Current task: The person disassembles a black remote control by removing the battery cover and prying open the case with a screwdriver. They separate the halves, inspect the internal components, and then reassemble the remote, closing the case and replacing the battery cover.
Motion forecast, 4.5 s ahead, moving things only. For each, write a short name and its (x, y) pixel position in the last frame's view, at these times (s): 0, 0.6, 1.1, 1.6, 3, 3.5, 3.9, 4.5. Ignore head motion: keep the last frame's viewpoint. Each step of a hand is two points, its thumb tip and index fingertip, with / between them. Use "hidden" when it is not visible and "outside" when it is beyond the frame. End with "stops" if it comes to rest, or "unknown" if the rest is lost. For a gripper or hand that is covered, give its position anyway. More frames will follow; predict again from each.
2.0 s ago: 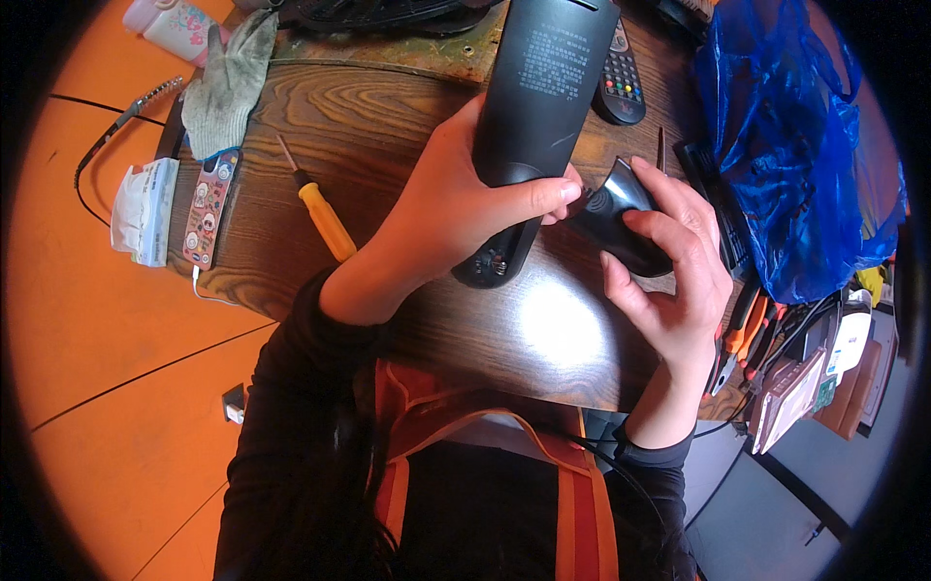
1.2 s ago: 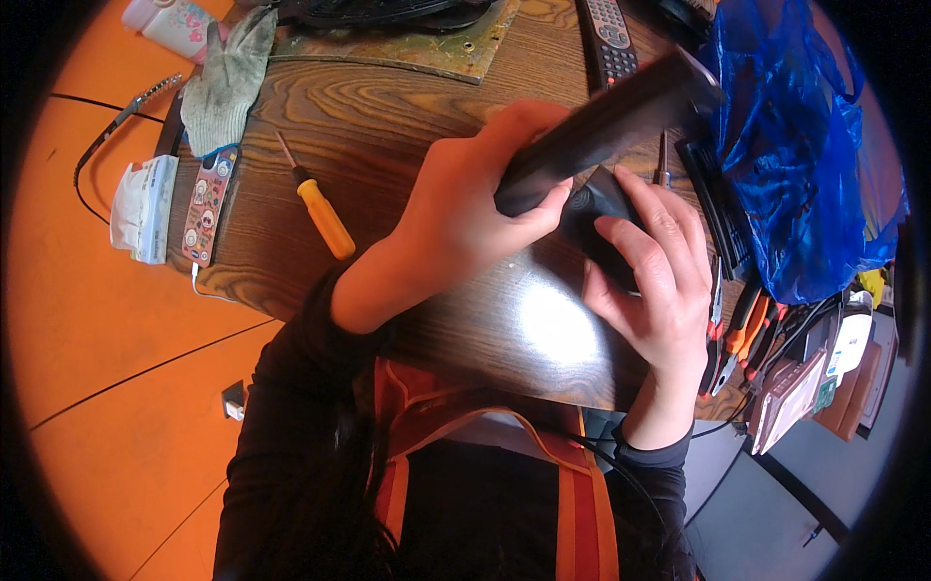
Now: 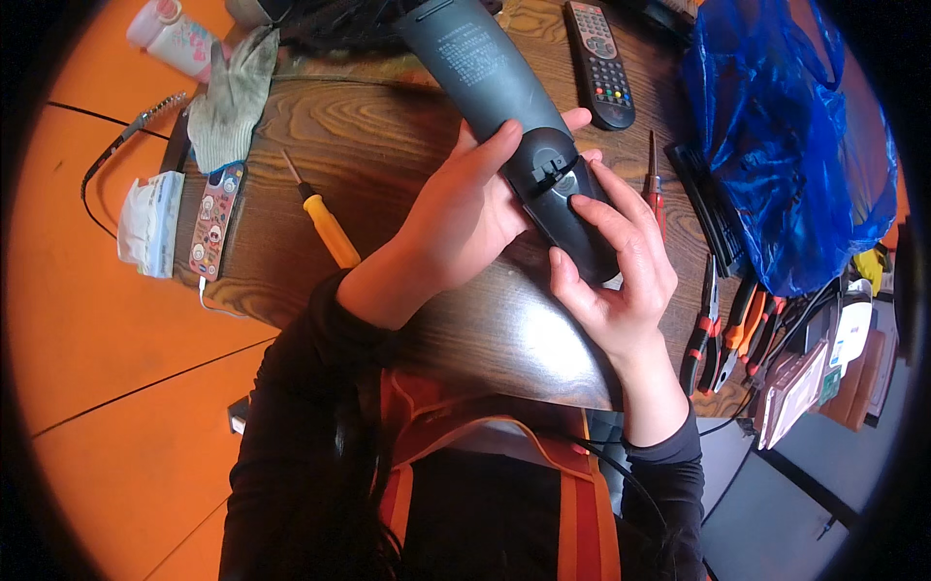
black remote with silver button face: (516, 131) (520, 127) (514, 138) (483, 122) (588, 104) (561, 47) (564, 61) (564, 61)
black battery cover: (573, 221) (572, 218) (575, 215) (572, 193) hidden hidden hidden hidden
blue plastic bag: (783, 142) (783, 142) (783, 142) (783, 142) (783, 142) (783, 142) (791, 120) (766, 130)
left hand: (506, 116)/(528, 79) (520, 128)/(541, 87) (552, 175)/(532, 91) (553, 177)/(480, 62) (520, 130)/(509, 87) (530, 134)/(519, 99) (544, 143)/(536, 107) (550, 152)/(550, 122)
right hand: (561, 248)/(585, 198) (558, 244)/(577, 197) (553, 251)/(570, 197) (591, 227)/(587, 192) (618, 157)/(636, 124) (566, 111)/(574, 94) (820, 128)/(832, 124) (793, 131)/(786, 110)

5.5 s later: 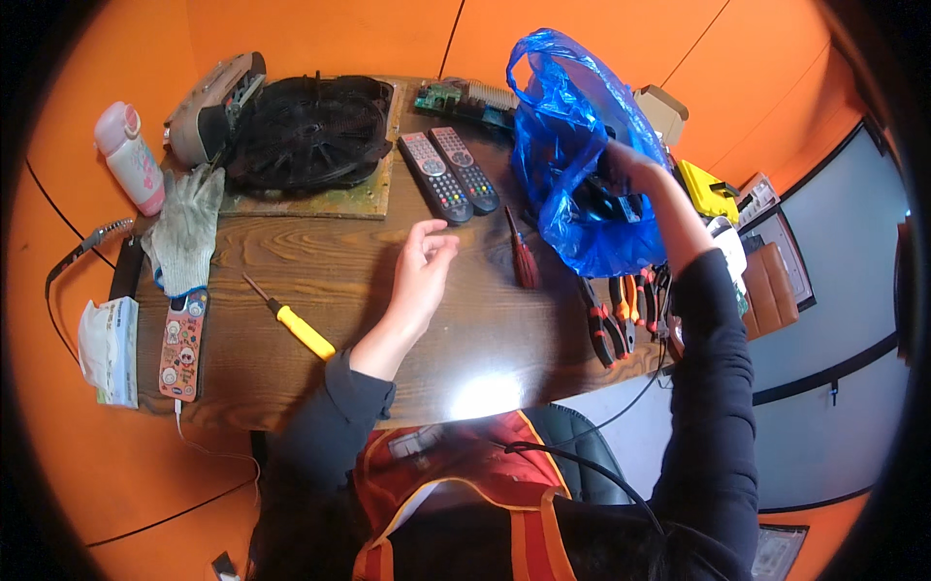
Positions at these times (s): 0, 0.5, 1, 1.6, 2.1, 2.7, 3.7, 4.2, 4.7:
blue plastic bag: (589, 160) (579, 194) stops
black OVT remote: hidden (610, 242) (415, 280) (480, 239) (446, 216) (410, 230) (402, 256) (379, 247) (365, 210)
black remote without battery cover: hidden (630, 202) (488, 259) (512, 291) stops
black battery cover: hidden (554, 170) (480, 196) (406, 227) (459, 277) (470, 272) (477, 275) (468, 273) (469, 267)
left hand: (450, 241)/(447, 225) (468, 239)/(484, 236) (387, 210)/(382, 219) (361, 204)/(419, 204) (456, 230)/(472, 225) (457, 261)/(446, 226) (473, 287)/(465, 238) (435, 250)/(416, 207) (388, 222)/(386, 182)
right hand: (591, 143)/(595, 165) (686, 279)/(619, 276) (503, 308)/(510, 270) (546, 259)/(545, 240) (507, 220)/(490, 199) (452, 266)/(449, 258) (450, 285)/(454, 270) (458, 271)/(462, 258) (469, 276)/(468, 254)

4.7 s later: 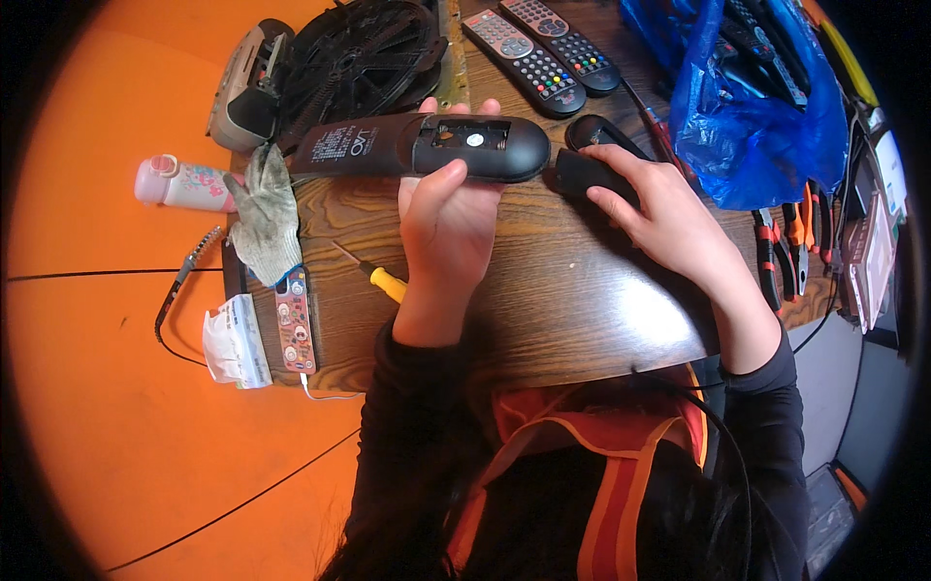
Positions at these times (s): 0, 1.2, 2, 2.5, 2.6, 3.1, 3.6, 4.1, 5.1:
black OVT remote: (419, 147) (364, 157) (359, 142) (366, 134) (367, 133) (370, 144) (410, 145) (454, 117) (478, 107)
black battery cover: (594, 177) (536, 174) stops
red-handled flathead screwdriver: (653, 125) (657, 159) (618, 206) (605, 208) (604, 212) (639, 195) (653, 208) (661, 149) (630, 146)
left hand: (449, 157)/(441, 97) (385, 153)/(393, 111) (437, 165)/(369, 91) (445, 157)/(391, 97) (439, 160)/(392, 96) (396, 154)/(387, 95) (338, 170)/(427, 93) (371, 160)/(499, 94) (429, 141)/(502, 119)
right hand: (593, 192)/(589, 159) (682, 175)/(651, 135) (629, 229)/(608, 191) (615, 225)/(595, 198) (617, 226)/(594, 205) (651, 199)/(621, 176) (668, 242)/(645, 178) (700, 156)/(660, 112) (708, 161)/(650, 138)

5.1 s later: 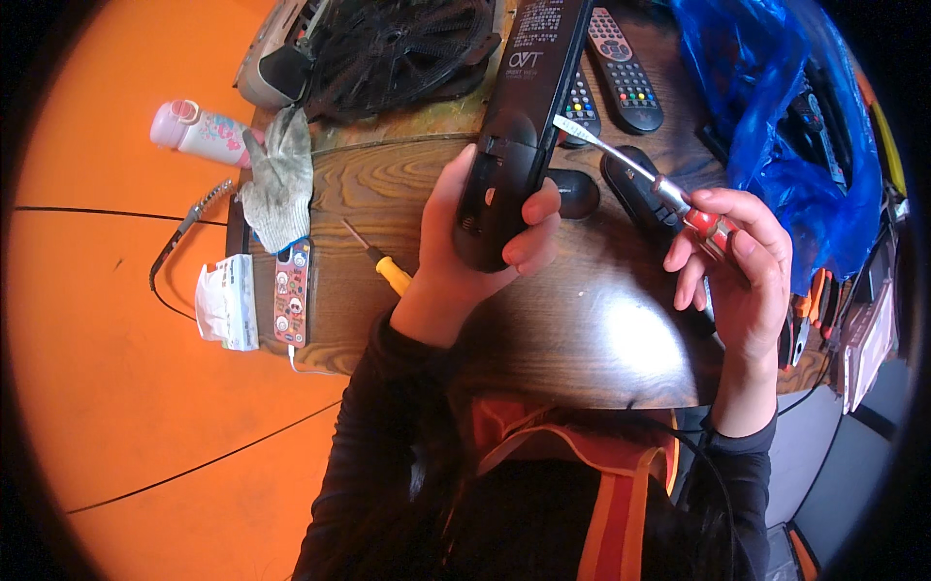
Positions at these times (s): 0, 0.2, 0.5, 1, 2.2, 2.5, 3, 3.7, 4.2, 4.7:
black OVT remote: (524, 116) (536, 108) (513, 109) (540, 119) (577, 152) (576, 146) (534, 144) (526, 151) (552, 183) (567, 183)
red-handled flathead screwdriver: (671, 195) (681, 196) (714, 184) (776, 218) (758, 223) (742, 163) (749, 183) (780, 277) (656, 227) (660, 237)
left hand: (465, 140)/(546, 134) (463, 144)/(546, 158) (465, 145)/(540, 123) (480, 153)/(569, 144) (501, 163)/(595, 188) (516, 160)/(600, 183) (552, 173)/(579, 149) (544, 171)/(574, 141) (622, 266)/(619, 180) (611, 281)/(613, 200)
right hand: (742, 227)/(690, 189) (750, 231)/(699, 192) (768, 229)/(727, 176) (774, 278)/(800, 221) (757, 262)/(783, 223) (777, 175)/(761, 168) (782, 221)/(775, 170) (788, 236)/(797, 228) (635, 263)/(649, 191) (630, 284)/(646, 215)

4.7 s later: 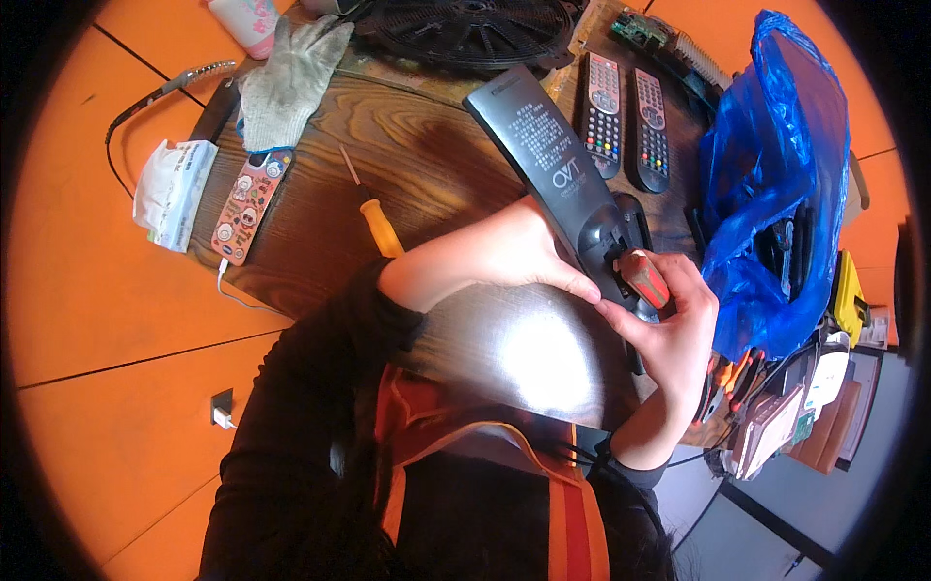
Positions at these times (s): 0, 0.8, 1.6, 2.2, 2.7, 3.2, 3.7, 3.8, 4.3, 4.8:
black OVT remote: (579, 203) (586, 188) (560, 165) (540, 147) (532, 133) (536, 135) (527, 135) (512, 128) (520, 131) (543, 145)
red-handled flathead screwdriver: (642, 277) (650, 258) (733, 287) (724, 293) (690, 300) (684, 286) (685, 305) (708, 330) (678, 295) (678, 296)
left hand: (584, 300)/(609, 233) (599, 288)/(614, 221) (586, 192)/(599, 180) (579, 190)/(587, 173) (592, 211)/(587, 186) (592, 195)/(588, 172) (599, 211)/(593, 191) (594, 202)/(587, 182) (596, 237)/(582, 202) (584, 254)/(585, 219)
right hand: (603, 308)/(636, 256) (600, 297)/(631, 267) (782, 281)/(744, 253) (766, 341)/(782, 302) (709, 360)/(767, 326) (716, 327)/(760, 315) (732, 351)/(766, 339) (735, 394)/(776, 382) (708, 354)/(756, 331) (702, 361)/(758, 317)

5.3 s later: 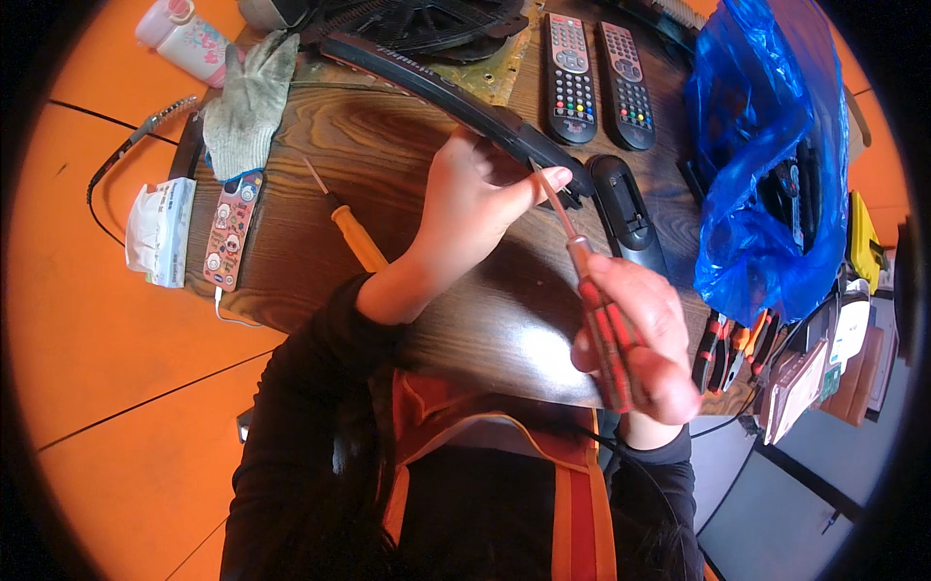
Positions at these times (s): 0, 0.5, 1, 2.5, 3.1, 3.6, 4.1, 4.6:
black OVT remote: (468, 106) (513, 140) (494, 134) (524, 139) (529, 218) (628, 197) (616, 207) (579, 183)
red-handled flathead screwdriver: (585, 264) (695, 230) (697, 264) (740, 284) (627, 266) (662, 239) (656, 235) (637, 243)
left hand: (564, 185)/(537, 147) (587, 211)/(579, 174) (565, 177)/(562, 162) (586, 240)/(578, 190) (570, 230)/(583, 200) (575, 326)/(613, 233) (588, 317)/(610, 262) (571, 203)/(584, 166)
right hand: (581, 330)/(612, 298) (742, 298)/(762, 246) (750, 328)/(789, 272) (798, 293)/(807, 259) (573, 288)/(616, 210) (596, 276)/(624, 221) (595, 266)/(624, 221) (594, 261)/(641, 211)

